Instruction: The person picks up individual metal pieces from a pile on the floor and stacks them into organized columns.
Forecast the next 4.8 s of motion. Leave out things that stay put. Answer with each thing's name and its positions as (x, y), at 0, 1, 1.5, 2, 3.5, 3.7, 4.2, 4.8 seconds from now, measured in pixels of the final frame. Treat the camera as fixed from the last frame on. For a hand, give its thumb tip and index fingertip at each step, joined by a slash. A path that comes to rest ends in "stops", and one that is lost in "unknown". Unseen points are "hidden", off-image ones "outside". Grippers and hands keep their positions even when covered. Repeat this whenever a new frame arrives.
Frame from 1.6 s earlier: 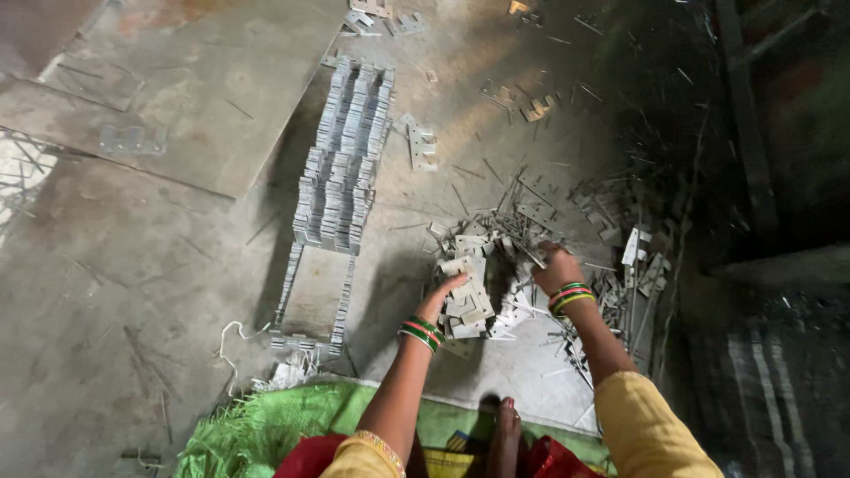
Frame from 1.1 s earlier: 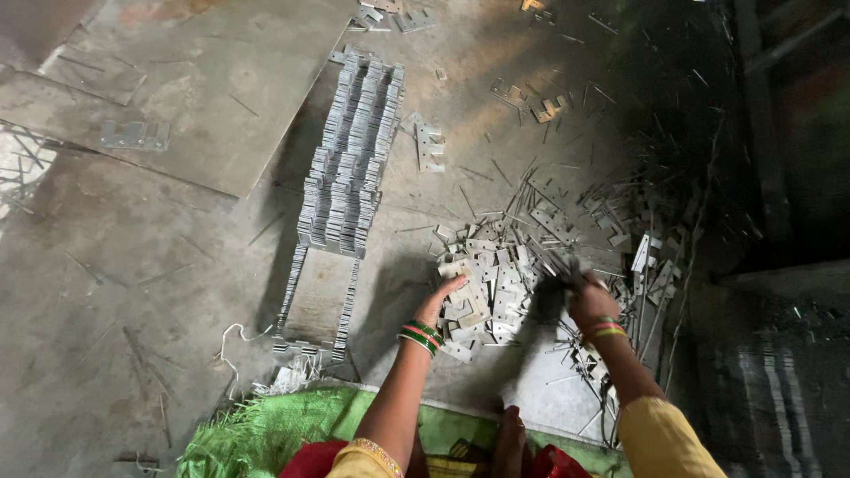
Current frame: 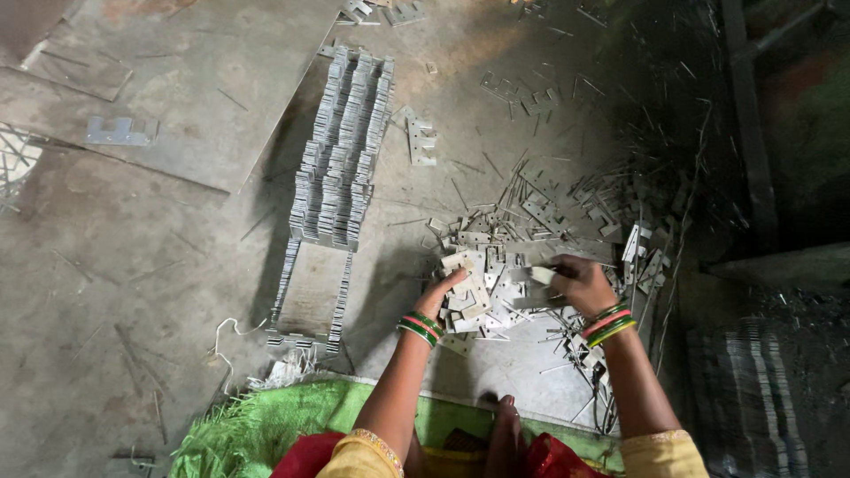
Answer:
right hand: (555, 277)/(552, 266) (531, 287)/(527, 272) (532, 275)/(527, 264) (511, 300)/(533, 299) (495, 299)/(514, 290) (495, 309)/(515, 309) (555, 295)/(558, 283) (512, 300)/(514, 277)

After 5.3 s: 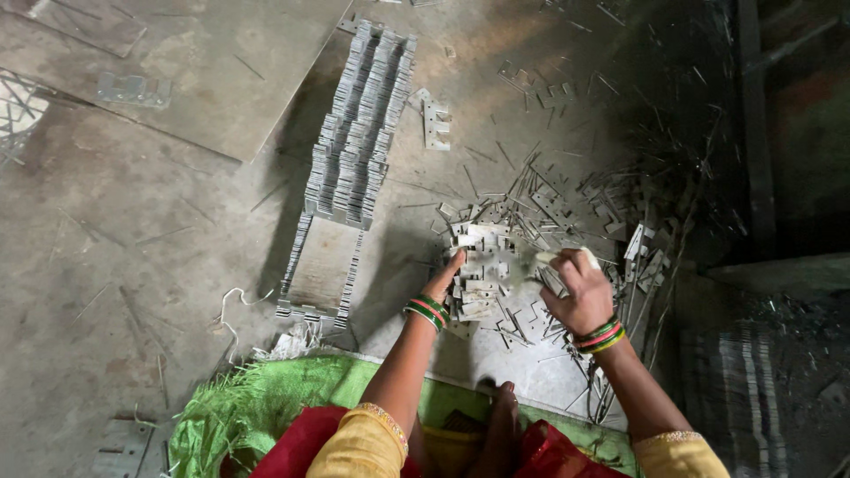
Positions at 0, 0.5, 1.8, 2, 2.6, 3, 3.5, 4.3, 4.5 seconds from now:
bunch of E-shaped metal plates: (478, 272) (474, 271) (483, 261) (461, 240) (414, 227) (421, 227) (375, 271) (340, 237) (344, 238)
left hand: (460, 253)/(472, 254) (457, 252)/(473, 256) (466, 244)/(480, 249) (455, 219)/(466, 217) (396, 210)/(408, 205) (430, 227)/(432, 208) (345, 302)/(357, 264) (326, 271)/(290, 188) (332, 265)/(302, 186)
right hand: (542, 284)/(552, 268) (534, 333)/(526, 297) (520, 259)/(518, 215) (498, 253)/(495, 221) (486, 204)/(498, 182) (462, 221)/(470, 183) (370, 288)/(395, 238) (339, 268)/(388, 218) (347, 270)/(395, 221)

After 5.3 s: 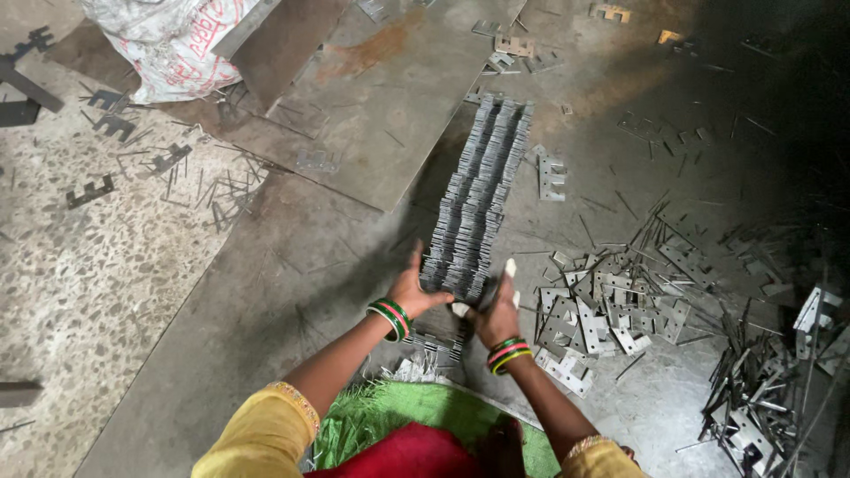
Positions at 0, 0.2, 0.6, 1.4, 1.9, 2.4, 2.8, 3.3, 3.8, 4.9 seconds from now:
E-shaped metal plate: (551, 178) (551, 178) (551, 178) (551, 178) (551, 178) (551, 178) (551, 178) (567, 159) (581, 193) (589, 208)
left hand: (451, 300)/(416, 240) (449, 304)/(426, 243) (457, 282)/(437, 251) (487, 268)/(463, 221) (631, 434)/(655, 406) (657, 383)/(668, 345) (696, 308)/(687, 268) (591, 201)/(580, 165) (593, 241)/(577, 219) (666, 301)/(661, 295)
right hand: (457, 309)/(513, 267) (460, 315)/(502, 271) (462, 310)/(499, 270) (515, 307)/(544, 269) (670, 277)/(685, 261) (683, 245)/(718, 212) (680, 222)/(727, 191) (696, 253)/(707, 227) (700, 326)/(710, 301) (750, 329)/(752, 304)

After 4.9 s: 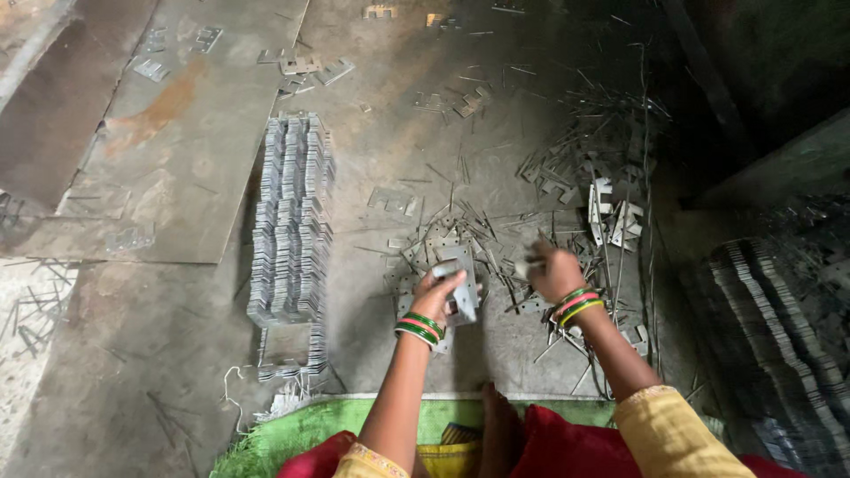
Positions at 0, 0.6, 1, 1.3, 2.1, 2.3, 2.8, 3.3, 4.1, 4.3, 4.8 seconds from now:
bunch of E-shaped metal plates: (456, 281) (454, 290) (456, 294) (455, 297) (379, 280) (379, 282) (404, 294) (402, 288) (413, 300) (428, 305) (423, 301)
left hand: (456, 271)/(460, 265) (456, 287)/(449, 269) (456, 284)/(452, 271) (454, 280)/(444, 269) (368, 266)/(373, 261) (363, 266)/(367, 251) (371, 270)/(403, 264) (378, 267)/(401, 266) (394, 272)/(419, 274) (408, 273)/(420, 282) (406, 273)/(419, 270)
right hand: (532, 265)/(528, 244) (561, 289)/(559, 275) (548, 277)/(546, 263) (520, 275)/(511, 256) (466, 268)/(451, 244) (472, 284)/(472, 255) (444, 274)/(440, 254) (474, 253)/(468, 242) (493, 285)/(483, 265) (480, 295)/(473, 278) (513, 308)/(502, 283)

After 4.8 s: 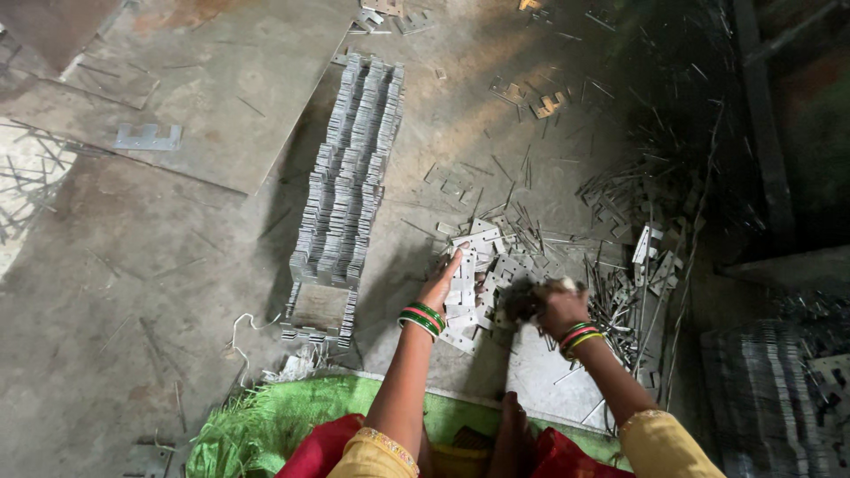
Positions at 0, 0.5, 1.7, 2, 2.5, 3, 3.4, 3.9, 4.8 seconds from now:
left hand: (457, 254)/(460, 252) (454, 252)/(466, 262) (448, 248)/(473, 259) (458, 251)/(471, 262) (453, 251)/(473, 263) (459, 253)/(477, 265) (461, 255)/(478, 264) (439, 245)/(470, 257) (443, 250)/(479, 259)
right hand: (544, 316)/(537, 288) (514, 294)/(497, 272) (557, 297)/(551, 283) (551, 268)/(547, 254) (573, 270)/(571, 254) (559, 281)/(568, 260) (560, 279)/(572, 260) (519, 248)/(522, 226) (548, 272)/(556, 249)

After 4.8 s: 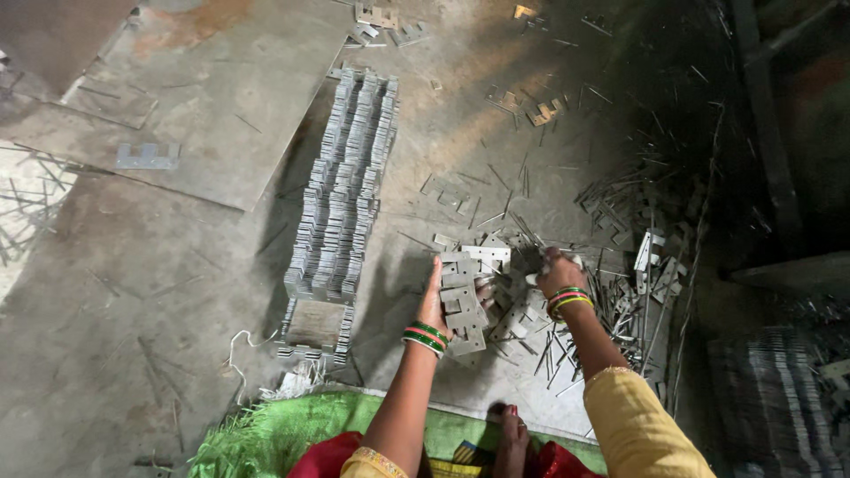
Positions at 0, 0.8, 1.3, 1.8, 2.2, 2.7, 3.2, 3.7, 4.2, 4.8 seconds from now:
bunch of E-shaped metal plates: (461, 303) (464, 301) (464, 301) (458, 299) (450, 304) (431, 292) (434, 291) (442, 292) (448, 296) (456, 301)
left hand: (432, 260)/(469, 268) (463, 266)/(470, 270) (440, 256)/(464, 267) (437, 256)/(469, 268) (443, 261)/(454, 268) (426, 259)/(439, 266) (425, 252)/(447, 263) (440, 264)/(453, 266) (443, 265)/(450, 262) (439, 255)/(451, 262)
right hand: (540, 278)/(548, 254) (573, 273)/(574, 254) (541, 286)/(561, 278) (552, 280)/(588, 273) (509, 259)/(504, 235) (490, 278)/(484, 254) (500, 264)/(474, 242) (542, 259)/(543, 244) (525, 272)/(516, 248) (519, 270)/(509, 245)

